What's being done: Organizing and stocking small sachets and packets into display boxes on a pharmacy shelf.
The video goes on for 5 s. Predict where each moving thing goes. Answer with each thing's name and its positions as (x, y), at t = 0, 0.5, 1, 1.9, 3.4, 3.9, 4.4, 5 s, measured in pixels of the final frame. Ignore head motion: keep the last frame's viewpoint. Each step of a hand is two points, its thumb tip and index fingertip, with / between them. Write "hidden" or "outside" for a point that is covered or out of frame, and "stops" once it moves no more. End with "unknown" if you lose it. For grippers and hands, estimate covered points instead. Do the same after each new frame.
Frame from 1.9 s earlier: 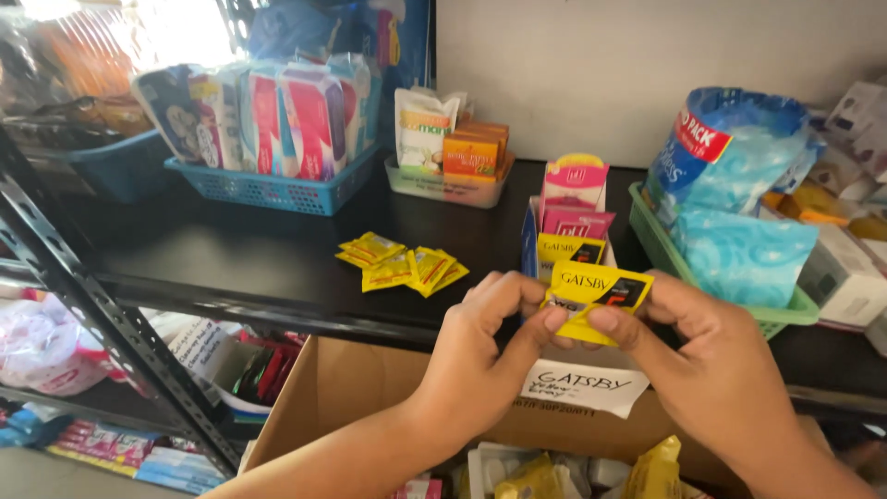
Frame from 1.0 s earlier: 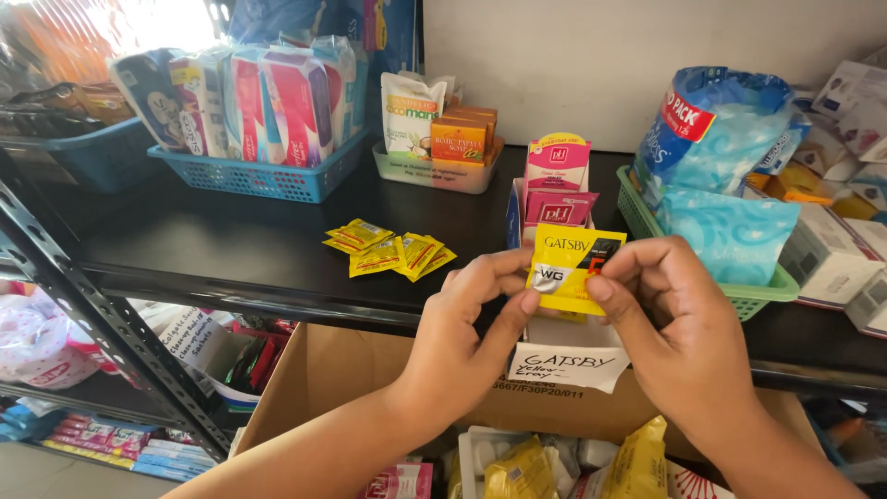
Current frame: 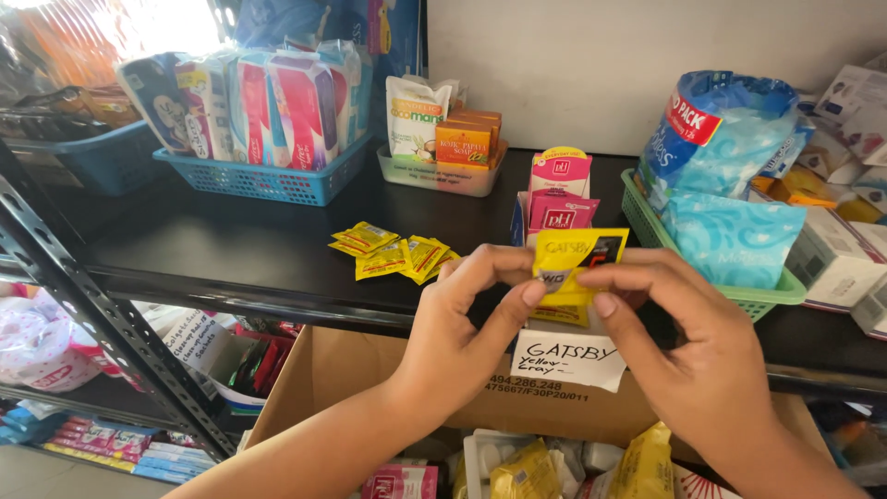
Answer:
yellow Gatsby sachet: (577, 266) (605, 256) (617, 253) (602, 258) (552, 237) (535, 241) stops
left hand: (538, 290)/(532, 273) (556, 336)/(585, 282) (540, 319)/(551, 263) (547, 321)/(547, 269) (554, 331)/(537, 258) (535, 309)/(524, 253) stops
right hand: (602, 303)/(595, 280) (618, 302)/(611, 274) (643, 282)/(627, 266) (635, 278)/(657, 267) (584, 256)/(559, 228) (573, 259)/(560, 246) (564, 256)/(566, 242) (577, 250)/(563, 244)

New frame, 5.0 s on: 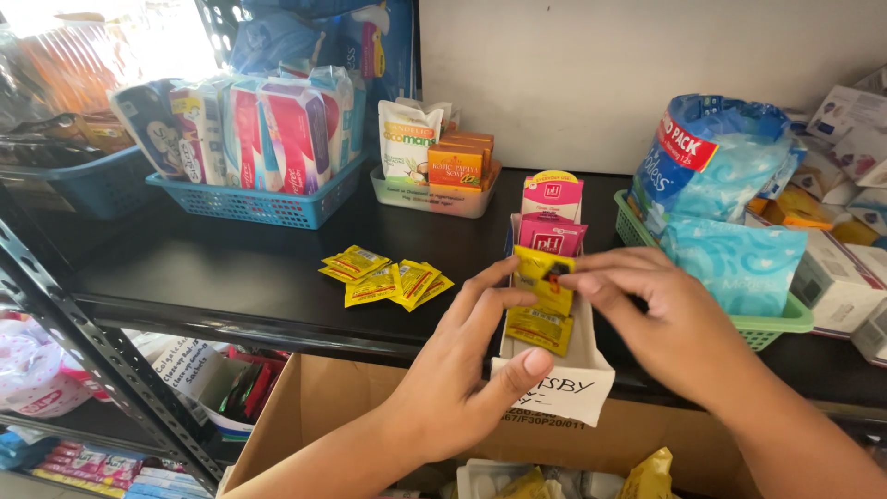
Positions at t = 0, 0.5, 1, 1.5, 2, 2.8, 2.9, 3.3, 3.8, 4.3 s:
yellow Gatsby sachet: (542, 279) (543, 277) (536, 263) (530, 257) (530, 257) hidden hidden hidden hidden hidden
yellow Gatsby sachet: (539, 328) (539, 328) (527, 312) (521, 308) (539, 284) (538, 281) (540, 279) (537, 280) (538, 283) (553, 301)
left hand: (543, 358)/(526, 296) (508, 343)/(520, 280) (509, 346)/(521, 279) (508, 344)/(520, 278) (510, 340)/(520, 285) (510, 333)/(518, 284) (510, 332)/(517, 285) (509, 335)/(516, 284) (509, 331)/(517, 280) (443, 283)/(447, 254)
right hand: (586, 287)/(571, 279) (562, 294)/(573, 286) (549, 367)/(574, 323) (552, 344)/(558, 328) (551, 275)/(548, 255) (552, 266)/(560, 253) (555, 258)/(564, 252) (547, 260)/(557, 255) (549, 267)/(560, 250) (488, 260)/(494, 242)

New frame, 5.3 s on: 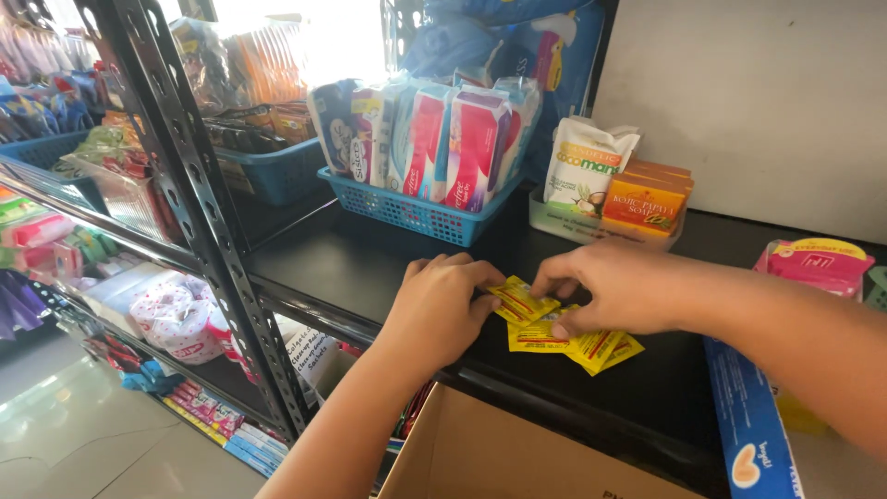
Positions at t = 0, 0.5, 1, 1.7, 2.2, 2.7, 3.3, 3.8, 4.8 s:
yellow Gatsby sachet: (521, 301) (588, 286) (886, 370) outside outside outside outside outside outside
left hand: (494, 303)/(497, 286) (550, 278)/(542, 271) (830, 368)/(776, 348) outside/(871, 354) outside outside/(868, 376) outside/(857, 399) outside (857, 409)/(847, 357)
right hand: (548, 338)/(536, 296) (593, 307)/(606, 283) (879, 378)/(844, 339) outside outside outside outside outside outside

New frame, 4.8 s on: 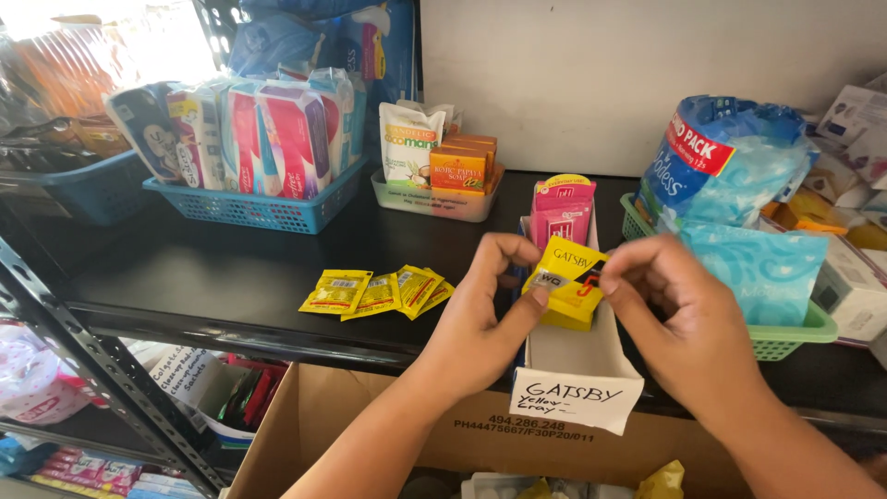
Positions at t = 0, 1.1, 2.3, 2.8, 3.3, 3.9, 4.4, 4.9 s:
yellow Gatsby sachet: (568, 279) (569, 288) (560, 284) (564, 289) (559, 303) hidden hidden hidden
yellow Gatsby sachet: (335, 291) (335, 291) (335, 291) (335, 291) (335, 291) (335, 291) (325, 307) (342, 292)
left hand: (545, 294)/(538, 259) (534, 296)/(532, 266) (524, 292)/(537, 293) (550, 291)/(547, 297) (529, 311)/(520, 311) (353, 332)/(341, 293) (328, 342)/(301, 290) (302, 298)/(306, 293)
right hand: (609, 288)/(612, 273) (618, 301)/(608, 304) (594, 315)/(593, 316) (596, 315)/(593, 308) (585, 339)/(582, 320) (442, 321)/(430, 288) (385, 341)/(344, 275) (390, 327)/(359, 264)

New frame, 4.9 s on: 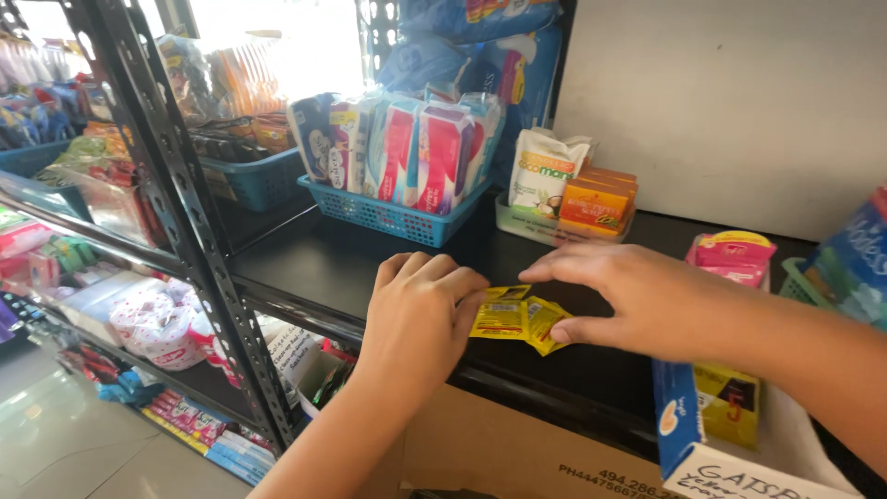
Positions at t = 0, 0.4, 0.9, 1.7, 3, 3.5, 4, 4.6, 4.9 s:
yellow Gatsby sachet: (502, 297) (634, 330) (792, 423) (758, 469) (723, 473) outside (795, 483) (763, 491) (765, 468)
left hand: (475, 297)/(479, 293) (610, 342)/(599, 323) (749, 469)/(715, 444) (720, 497)/(703, 488) (705, 479)/(684, 478) outside/(802, 486) outside/(809, 477) outside/(712, 489) outside/(716, 487)
right hand: (554, 339)/(524, 273) (674, 356)/(675, 327) (815, 464)/(801, 432) (801, 498)/(765, 451) outside/(775, 469) outside outside/(785, 474) outside/(794, 479) (829, 486)/(813, 446)

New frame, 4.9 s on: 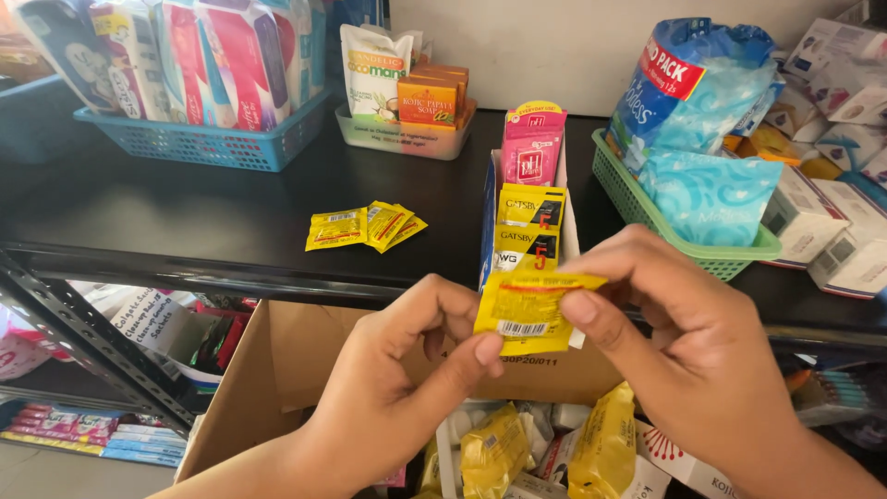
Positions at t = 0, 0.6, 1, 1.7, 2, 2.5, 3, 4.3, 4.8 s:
yellow Gatsby sachet: (531, 310) (524, 304) (538, 318) (609, 297) (598, 217) (529, 264) (523, 270) (514, 234) (512, 211)
left hand: (494, 348)/(490, 339) (480, 329)/(490, 320) (492, 342)/(506, 335) (531, 415)/(569, 336) (484, 332)/(503, 261) (491, 317)/(492, 271) (493, 318)/(487, 282) (497, 314)/(475, 295) (510, 329)/(488, 276)
right hand: (572, 310)/(564, 281) (580, 319)/(581, 293) (569, 328)/(581, 296) (592, 300)/(581, 281) (605, 221)/(603, 197) (538, 260)/(540, 258) (528, 290)/(550, 257) (515, 235)/(521, 204) (519, 221)/(528, 188)

